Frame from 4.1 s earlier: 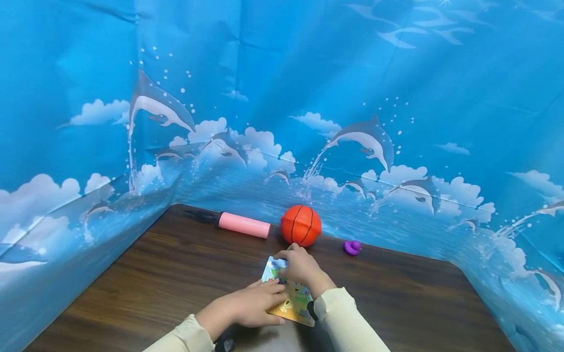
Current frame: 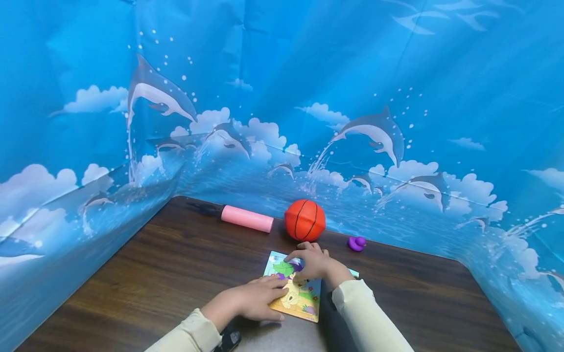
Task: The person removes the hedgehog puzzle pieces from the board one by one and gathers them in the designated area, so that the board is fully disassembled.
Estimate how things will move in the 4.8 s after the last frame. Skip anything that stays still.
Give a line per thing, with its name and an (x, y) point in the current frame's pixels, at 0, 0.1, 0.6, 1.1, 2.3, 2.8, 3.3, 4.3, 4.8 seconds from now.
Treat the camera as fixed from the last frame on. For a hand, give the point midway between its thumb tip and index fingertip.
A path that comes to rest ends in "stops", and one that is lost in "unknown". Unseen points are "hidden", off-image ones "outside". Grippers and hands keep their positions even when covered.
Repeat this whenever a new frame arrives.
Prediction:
puzzle edge piece with purple spikes and green leaves: (295, 265) (295, 264) (294, 264) (296, 263) (372, 276) (381, 284) stops
right hand: (283, 273) (283, 274) (284, 274) (284, 268) (363, 266) (372, 274) (364, 270) (299, 279) (301, 279)

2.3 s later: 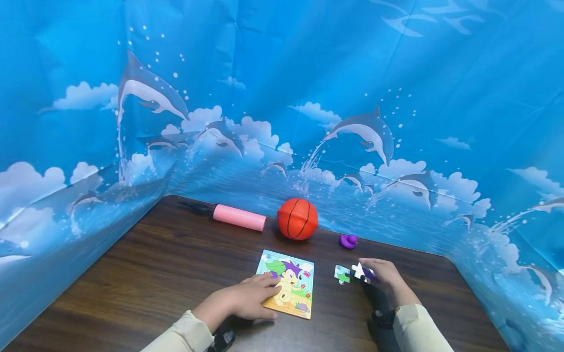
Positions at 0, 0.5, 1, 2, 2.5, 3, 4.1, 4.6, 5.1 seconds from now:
puzzle edge piece with purple spikes and green leaves: (363, 273) (372, 280) stops
puzzle corner piece with pink butterfly: (304, 271) (304, 271) (304, 271) (304, 268) (302, 267) (304, 266) (400, 284) (407, 291) (405, 293)
right hand: (354, 263) (363, 270) (356, 266) (292, 277) (294, 277) (293, 264) (388, 270) (396, 279) (378, 263)

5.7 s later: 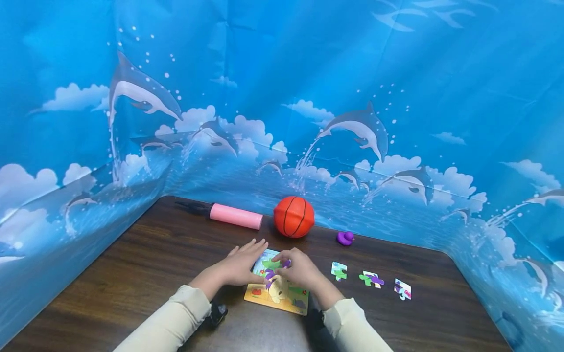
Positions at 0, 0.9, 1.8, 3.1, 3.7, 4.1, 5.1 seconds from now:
puzzle edge piece with red flower and purple spikes: (265, 274) (264, 272) (291, 266) (334, 294) stops
puzzle center piece with yellow hedgehog body: (279, 281) (279, 281) (279, 281) (279, 281) (279, 281) (280, 279) (288, 273)
right hand: (270, 267) (255, 272) (284, 256) (326, 276) (276, 275) (275, 278) (287, 258)

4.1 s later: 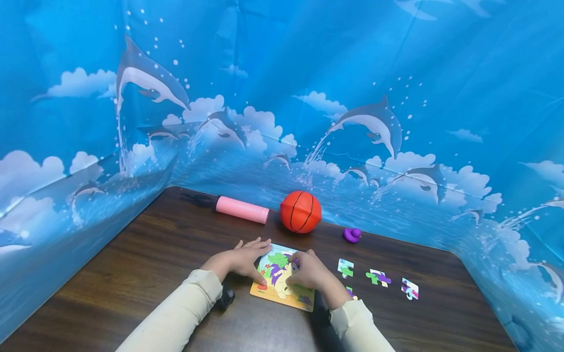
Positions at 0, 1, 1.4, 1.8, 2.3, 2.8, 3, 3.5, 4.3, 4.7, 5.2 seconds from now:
puzzle center piece with yellow hedgehog body: (287, 276) (296, 270) (345, 287) (382, 307) (381, 304) stops
puzzle edge piece with grass and red flower: (305, 279) (305, 279) (305, 279) (305, 279) (305, 279) (305, 279) (305, 279) (305, 279) (307, 276) (308, 278) (349, 287)
right hand: (281, 274) (295, 255) (338, 269) (374, 290) (377, 287) (366, 280) (333, 277) (293, 280) (290, 274) (295, 266) (343, 276)

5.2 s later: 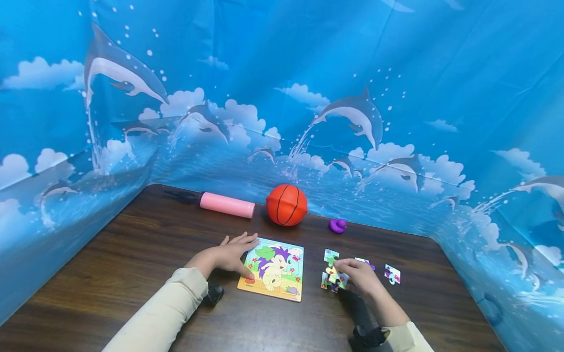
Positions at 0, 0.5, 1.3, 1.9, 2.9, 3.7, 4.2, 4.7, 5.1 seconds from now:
puzzle edge piece with grass and red flower: (335, 277) (398, 300) (393, 299) stops
orange puzzle corner piece with red apple: (251, 279) (251, 279) (251, 279) (251, 279) (251, 277) (279, 273) (327, 303) stops
right hand: (329, 266) (387, 288) (374, 269) (257, 274) (250, 275) (278, 260) (322, 289) (324, 289) (321, 276)

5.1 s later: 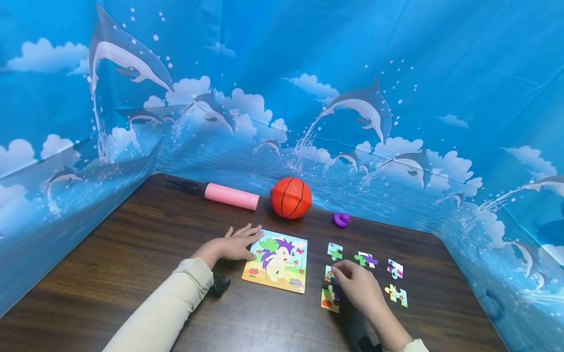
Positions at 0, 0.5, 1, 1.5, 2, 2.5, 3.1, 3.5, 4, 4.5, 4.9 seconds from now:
yellow puzzle edge piece with hedgehog feet: (274, 275) (274, 275) (274, 275) (273, 274) (273, 274) (296, 274) (375, 309) (370, 310) (369, 311) hidden hidden
right hand: (325, 270) (272, 270) (266, 274) (266, 274) (265, 268) (289, 258) (364, 296) (360, 297) (362, 288) (306, 272) (286, 274)

